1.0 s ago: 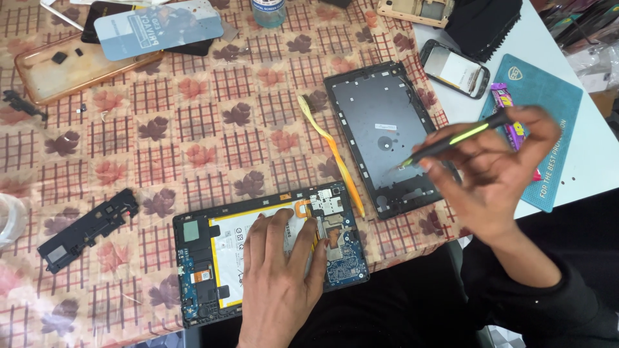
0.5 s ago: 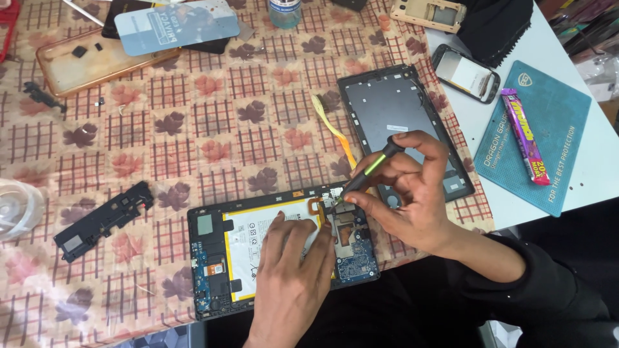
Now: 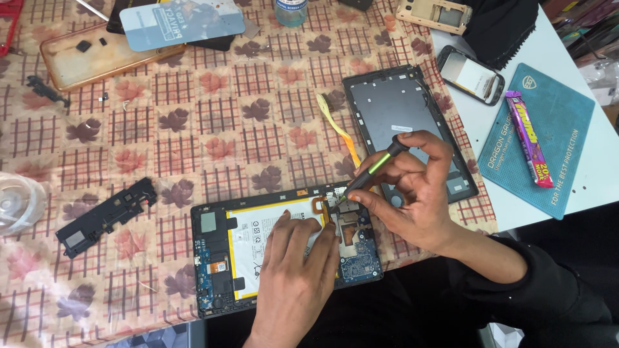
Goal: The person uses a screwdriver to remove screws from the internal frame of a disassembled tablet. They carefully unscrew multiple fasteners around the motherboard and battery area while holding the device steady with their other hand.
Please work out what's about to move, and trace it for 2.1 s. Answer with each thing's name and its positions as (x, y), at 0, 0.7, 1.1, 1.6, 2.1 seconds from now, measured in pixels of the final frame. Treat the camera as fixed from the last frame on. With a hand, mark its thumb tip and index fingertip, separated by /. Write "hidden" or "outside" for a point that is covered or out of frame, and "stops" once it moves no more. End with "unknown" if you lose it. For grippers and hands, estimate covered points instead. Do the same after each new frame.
black and green screwdriver: (372, 169) (375, 173) (375, 173) (341, 201) (353, 211)
right hand: (357, 195)/(399, 142) (362, 197)/(402, 145) (361, 197)/(402, 147) (331, 223)/(345, 193) (324, 231)/(343, 187)

